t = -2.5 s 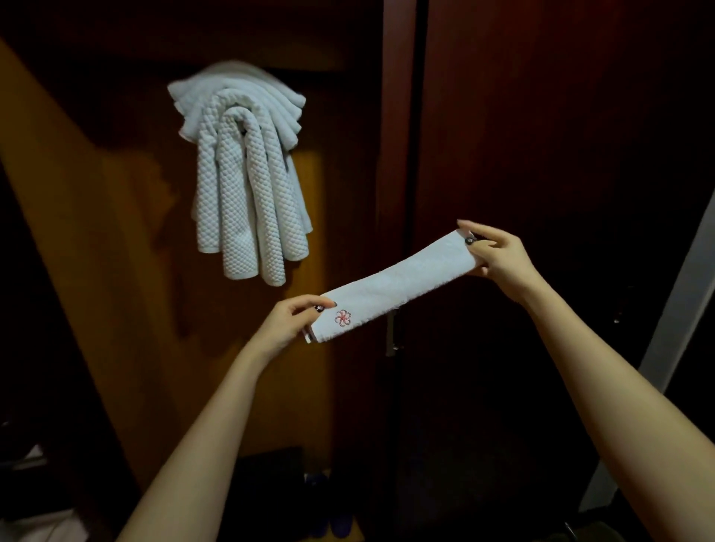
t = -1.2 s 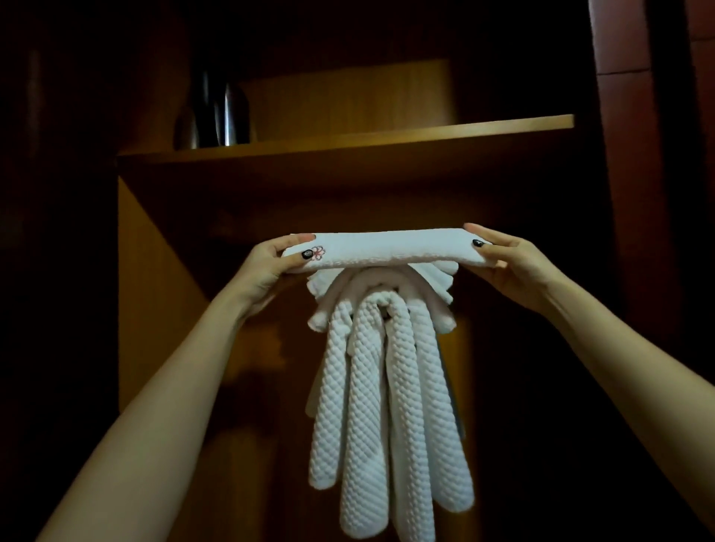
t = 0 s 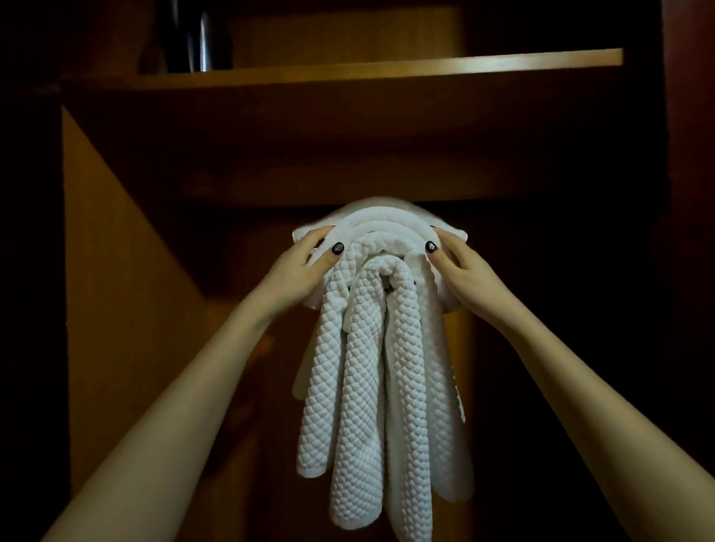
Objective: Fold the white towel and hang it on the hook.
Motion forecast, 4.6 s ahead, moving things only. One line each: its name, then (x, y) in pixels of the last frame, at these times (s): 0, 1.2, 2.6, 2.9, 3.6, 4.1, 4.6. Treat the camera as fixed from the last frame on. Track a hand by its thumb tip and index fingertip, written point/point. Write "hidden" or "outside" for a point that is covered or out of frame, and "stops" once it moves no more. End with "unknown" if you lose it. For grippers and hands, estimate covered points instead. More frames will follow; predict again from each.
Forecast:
left hand: (341, 243)/(339, 227) outside unknown

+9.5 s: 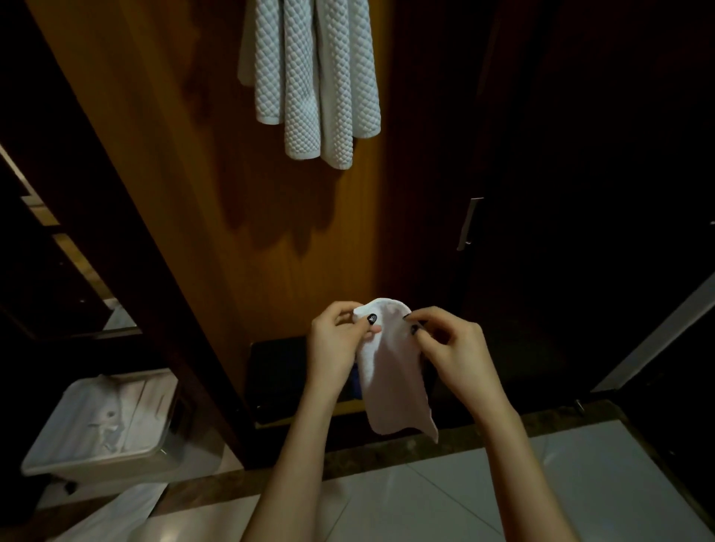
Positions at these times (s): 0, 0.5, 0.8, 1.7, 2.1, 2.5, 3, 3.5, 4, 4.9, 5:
white towel with red flower: (393, 371) (368, 367) (375, 370) (366, 352) (375, 317) (373, 254) (388, 196) (402, 187) (401, 202) (430, 210) (434, 208)
left hand: (367, 318)/(366, 309) (383, 310)/(377, 296) (380, 315)/(374, 302) (350, 290)/(339, 281) (360, 297)/(352, 296) (367, 277)/(353, 278) (374, 237)/(351, 243) (361, 241)/(345, 249) (355, 239)/(346, 249) (398, 264)/(388, 273) (408, 265)/(411, 266)
right hand: (414, 331)/(401, 317) (401, 311)/(398, 308) (388, 304)/(392, 305) (375, 293)/(378, 273) (378, 243)/(384, 245) (386, 172)/(398, 177) (413, 91)/(431, 93) (456, 88)/(474, 89) (457, 94)/(463, 74) (451, 87)/(454, 82) (453, 83)/(455, 80)

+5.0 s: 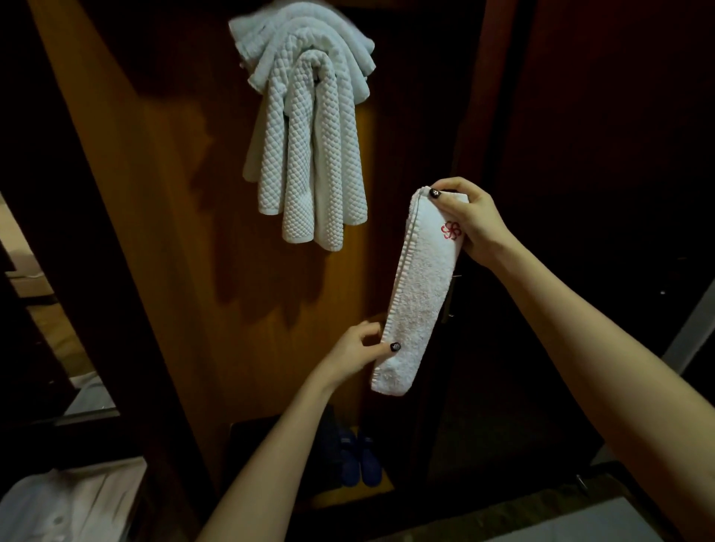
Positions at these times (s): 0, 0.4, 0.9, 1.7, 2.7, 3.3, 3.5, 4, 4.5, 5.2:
white towel with red flower: (420, 293) (423, 288) (404, 289) (356, 217) outside outside outside outside outside hidden
left hand: (399, 344)/(402, 345) (394, 340)/(377, 344) (355, 324)/(368, 319) (295, 242)/(293, 232) outside (248, 16)/(253, 25) (244, 16)/(250, 43) (283, 31)/(277, 6) (242, 122)/(236, 89) outside
right hand: (429, 196)/(430, 195) (446, 192)/(442, 191) (462, 210)/(458, 192) (432, 199)/(425, 181) outside (371, 51)/(362, 48) (376, 49)/(366, 57) (333, 36)/(336, 9) (295, 122)/(296, 97) (180, 498)/(178, 461)

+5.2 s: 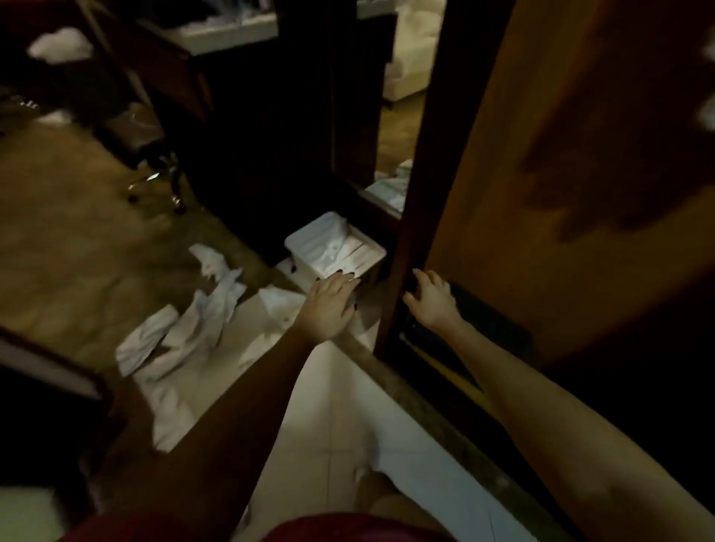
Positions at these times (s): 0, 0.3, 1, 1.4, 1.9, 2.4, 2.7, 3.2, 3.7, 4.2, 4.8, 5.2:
white towel with red flower: hidden (184, 501) (184, 501) (184, 501) (202, 510) (198, 488) (164, 442) (110, 341) (145, 235) (213, 234) (267, 325) (369, 363)
left hand: (352, 304)/(357, 276) (270, 365)/(262, 339) (163, 461)/(144, 459) (173, 480)/(160, 478) (179, 509)/(161, 521) (170, 499)/(167, 501) (130, 473)/(133, 477) (60, 371)/(69, 373) (112, 239)/(111, 234) (218, 211)/(211, 195) (305, 278)/(312, 261) (408, 308)/(423, 306)
right hand: (405, 291)/(417, 268) (308, 337)/(314, 311) (210, 411)/(206, 396) (221, 455)/(221, 441) (230, 479)/(238, 464) (227, 457)/(231, 457) (196, 412)/(202, 412) (149, 307)/(140, 303) (175, 239)/(165, 223) (231, 209)/(235, 227) (318, 271)/(320, 272) (423, 304)/(420, 309)

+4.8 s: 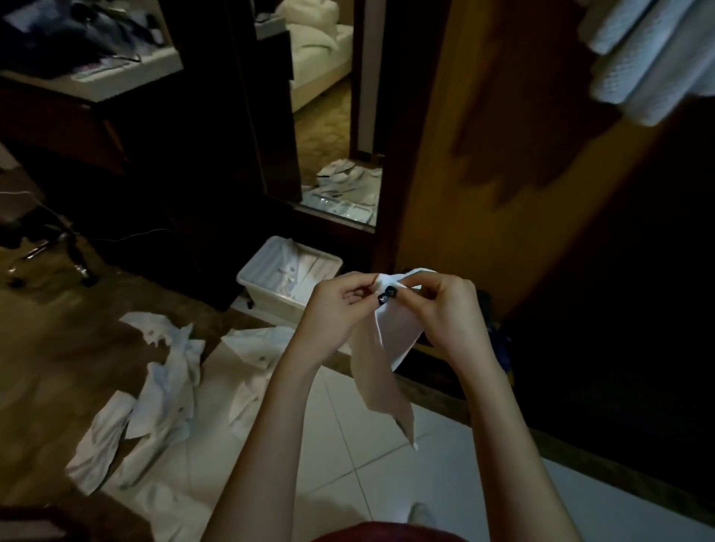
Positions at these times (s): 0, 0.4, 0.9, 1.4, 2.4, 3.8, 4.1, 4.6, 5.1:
white towel with red flower: (387, 346) (490, 345) (619, 348) (683, 351) (685, 231) (704, 268) outside outside outside
left hand: (382, 295)/(392, 277) (486, 292)/(503, 286) (551, 277)/(554, 279) (687, 270)/(692, 276) (615, 291)/(600, 292) (564, 298)/(548, 297) (672, 247)/(642, 226) outside outside
right hand: (392, 285)/(389, 286) (499, 284)/(497, 289) (657, 299)/(689, 315) (706, 285)/(703, 285) outside outside outside outside outside

